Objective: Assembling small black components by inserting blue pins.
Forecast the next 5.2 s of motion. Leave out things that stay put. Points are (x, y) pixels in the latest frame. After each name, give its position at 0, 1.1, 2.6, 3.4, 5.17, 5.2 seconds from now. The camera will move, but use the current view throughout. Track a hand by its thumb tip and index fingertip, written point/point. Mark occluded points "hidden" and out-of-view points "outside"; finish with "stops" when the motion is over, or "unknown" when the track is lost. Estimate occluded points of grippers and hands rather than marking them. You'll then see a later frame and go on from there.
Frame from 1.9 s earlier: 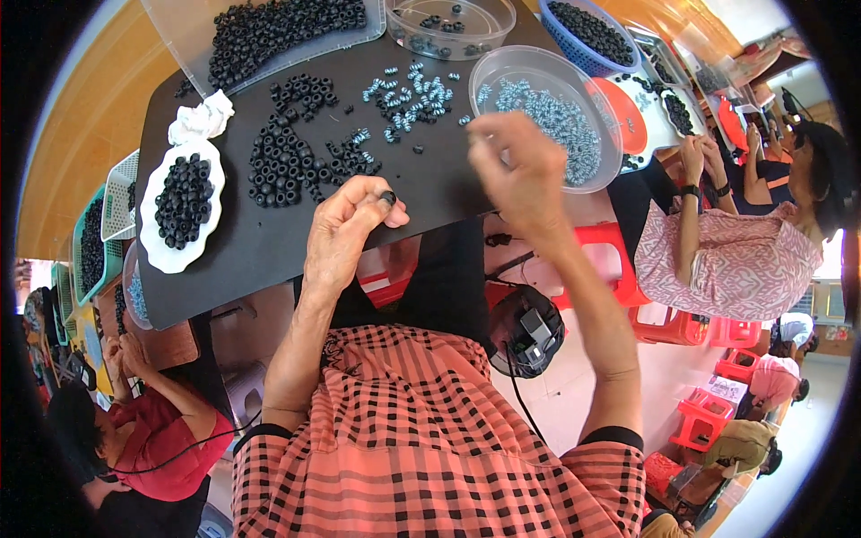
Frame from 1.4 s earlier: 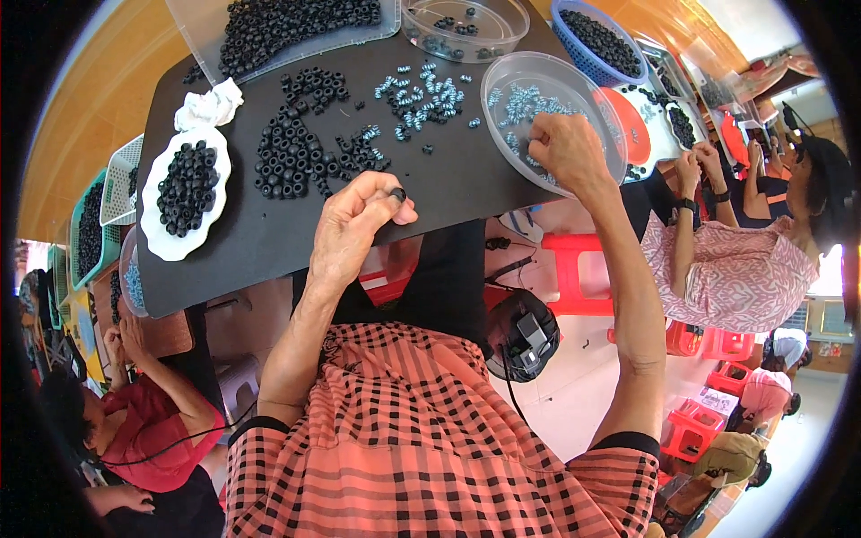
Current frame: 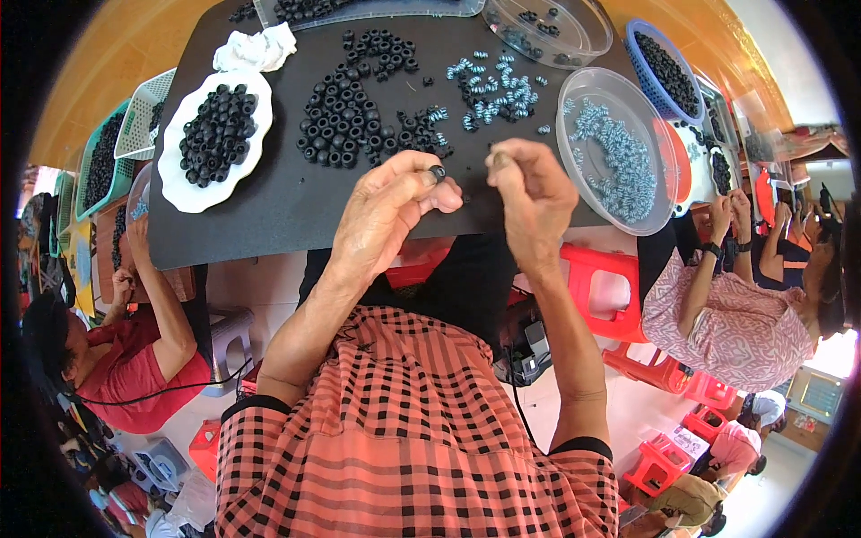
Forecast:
black round bead: (437, 172) (432, 170) (451, 180) (465, 187) (472, 173) (471, 174)
left hand: (425, 176)/(444, 171) (419, 171)/(439, 165) (443, 187)/(452, 184) (448, 184)/(463, 174) (451, 163)/(473, 180) (449, 163)/(472, 180)
right hand: (497, 162)/(496, 151) (469, 182)/(467, 164) (466, 185)/(460, 172) (463, 196)/(461, 166) (465, 183)/(475, 166) (465, 183)/(474, 166)

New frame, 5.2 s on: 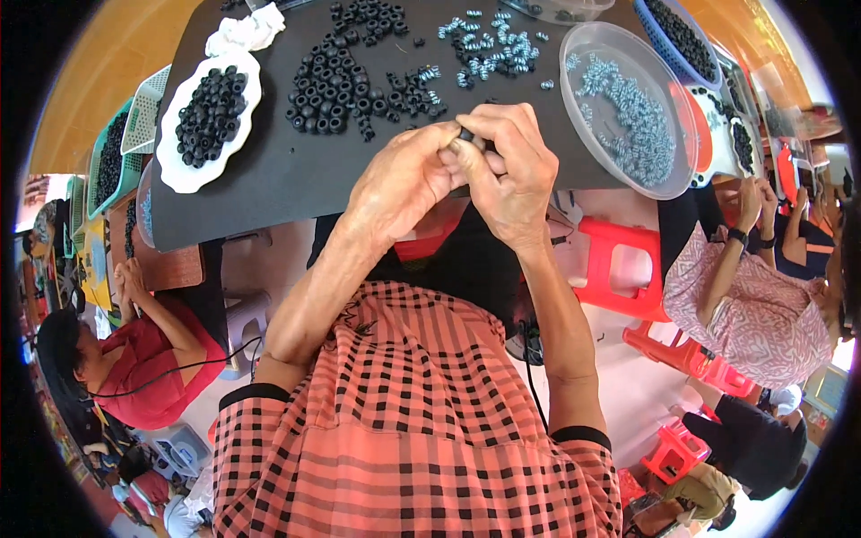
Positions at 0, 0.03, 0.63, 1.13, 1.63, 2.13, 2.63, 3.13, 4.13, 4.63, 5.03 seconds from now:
black round bead: (467, 134) (467, 136) (465, 138) (485, 134) outside hidden hidden hidden hidden hidden hidden
black round bead: hidden hidden hidden hidden hidden hidden hidden hidden (416, 71) (438, 148) (450, 152)
left hand: (444, 125)/(469, 141) (443, 125)/(468, 141) (442, 137)/(470, 145) (419, 127)/(455, 148) (455, 155)/(463, 161) (453, 159)/(464, 159) (449, 153)/(463, 153) (446, 151)/(455, 155) (421, 132)/(437, 129) (416, 142)/(443, 141) (434, 150)/(460, 151)
right hand: (462, 146)/(469, 126) (461, 145)/(468, 126) (457, 152)/(461, 120) (474, 145)/(474, 124) outside (486, 6)/outside (499, 22)/(489, 14) (490, 16)/(488, 16) (428, 83)/(411, 60) (443, 158)/(440, 129) (479, 130)/(472, 121)

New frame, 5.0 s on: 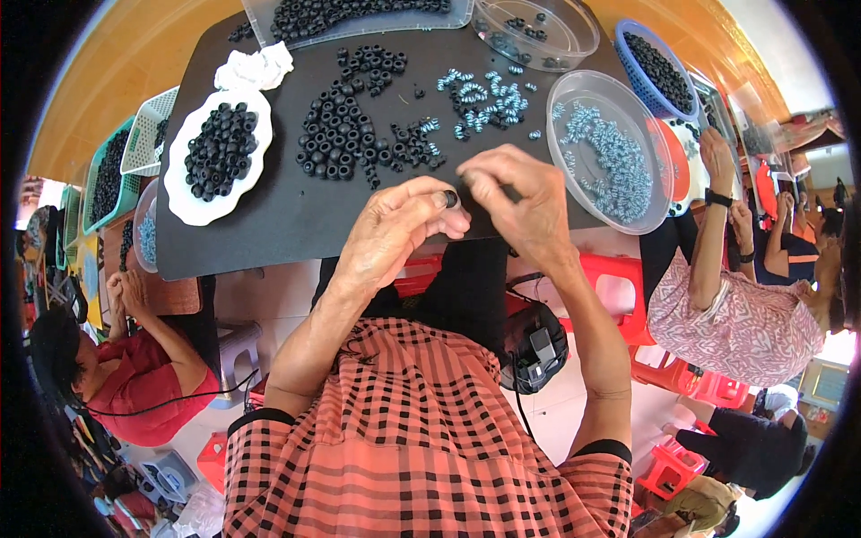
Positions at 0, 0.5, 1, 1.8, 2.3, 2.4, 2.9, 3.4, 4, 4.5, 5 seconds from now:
black round bead: (449, 198) (428, 187) (430, 187) (438, 191) (441, 190) (442, 192) (443, 193) (426, 183) (424, 180) (424, 179) (411, 187)
left hand: (435, 197)/(458, 197) (417, 186)/(440, 187) (419, 185)/(441, 186) (425, 191)/(446, 194) (431, 192)/(450, 193) (431, 191)/(451, 196) (434, 195)/(448, 200) (416, 182)/(438, 188) (415, 182)/(436, 180) (410, 178)/(434, 177) (400, 187)/(426, 188)
right hand: (475, 178)/(469, 169) (451, 145)/(439, 133) (458, 128)/(447, 114) (460, 108)/(451, 96) (448, 103)/(442, 97) (453, 103)/(447, 96) (457, 119)/(451, 108) (436, 179)/(434, 166) (436, 185)/(435, 169) (429, 194)/(431, 172) (418, 182)/(415, 170)

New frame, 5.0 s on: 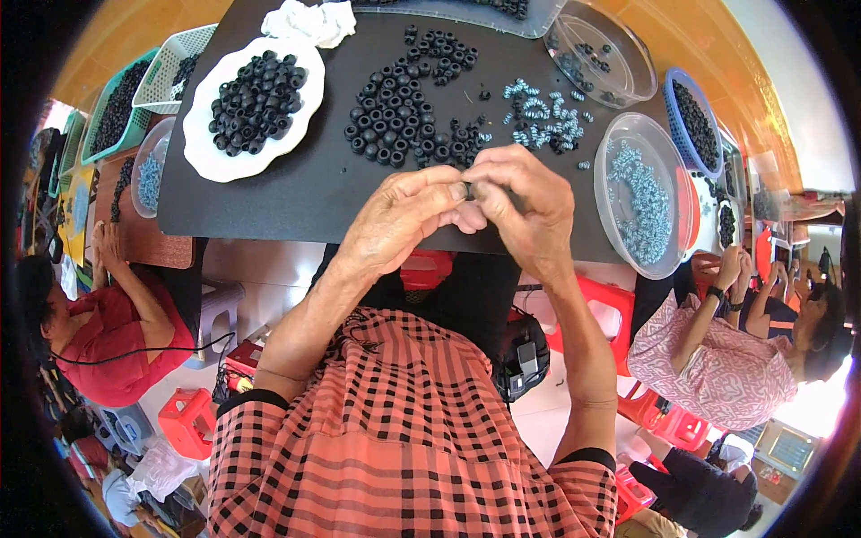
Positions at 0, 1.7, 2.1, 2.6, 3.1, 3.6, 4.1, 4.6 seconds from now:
right hand: (475, 188)/(477, 175) (508, 176)/(502, 157) (491, 174)/(490, 168) (490, 184)/(491, 174) (488, 188)/(481, 172) (484, 189)/(477, 173) (477, 203)/(473, 189) (460, 203)/(468, 164)

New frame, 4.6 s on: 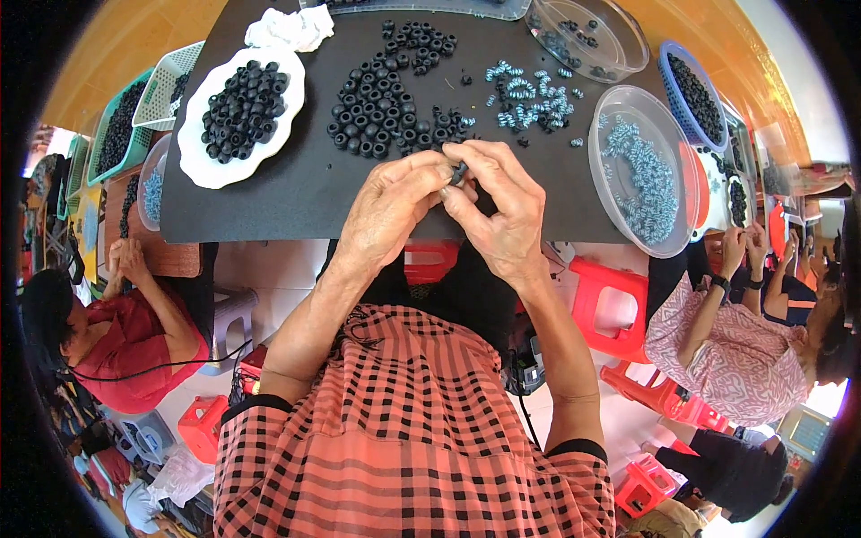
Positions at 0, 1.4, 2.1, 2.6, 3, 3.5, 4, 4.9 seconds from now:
black round bead: (457, 174) (458, 155) (440, 152) (452, 144) (435, 165) (439, 166) (427, 157) (440, 166)
left hand: (442, 169)/(467, 175) (438, 154)/(459, 161) (434, 162)/(445, 149) (449, 152)/(458, 144) (431, 173)/(443, 164) (434, 172)/(449, 168) (417, 163)/(440, 159) (435, 175)/(450, 162)
right hand: (447, 190)/(450, 150) (455, 170)/(459, 137) (463, 164)/(460, 137) (475, 134)/(467, 122) (483, 140)/(476, 127) (490, 145)/(480, 131) (497, 149)/(496, 134) (494, 141)/(497, 127)

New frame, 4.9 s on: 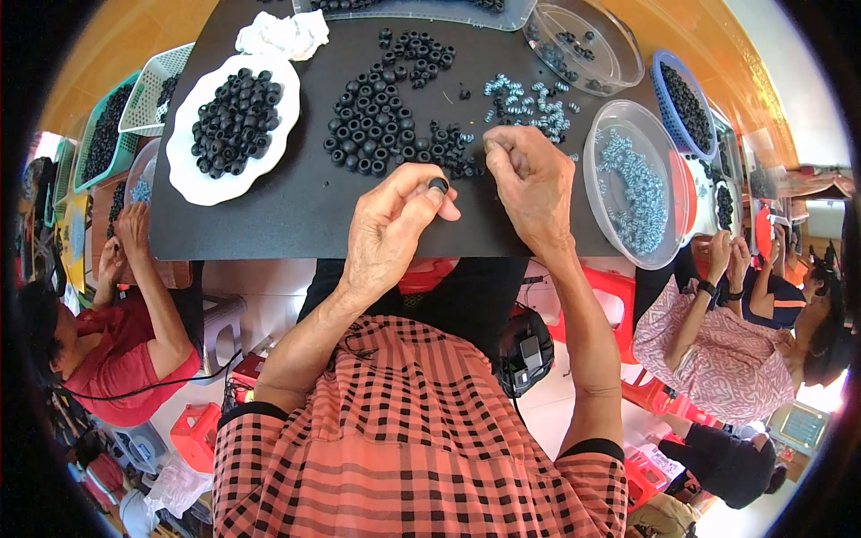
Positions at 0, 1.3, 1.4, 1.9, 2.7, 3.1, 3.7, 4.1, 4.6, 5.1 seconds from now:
small black plug: hidden hidden hidden hidden hidden (483, 167) (487, 176) (468, 179) (456, 186) (451, 185)
right hand: (491, 156)/(494, 143) (455, 193)/(452, 179) (455, 189)/(450, 179) (448, 189)/(446, 183) (509, 180)/(508, 168) (488, 178)/(488, 154) (486, 182)/(494, 172) (475, 188)/(462, 168) (466, 192)/(460, 180) (460, 191)/(454, 182)

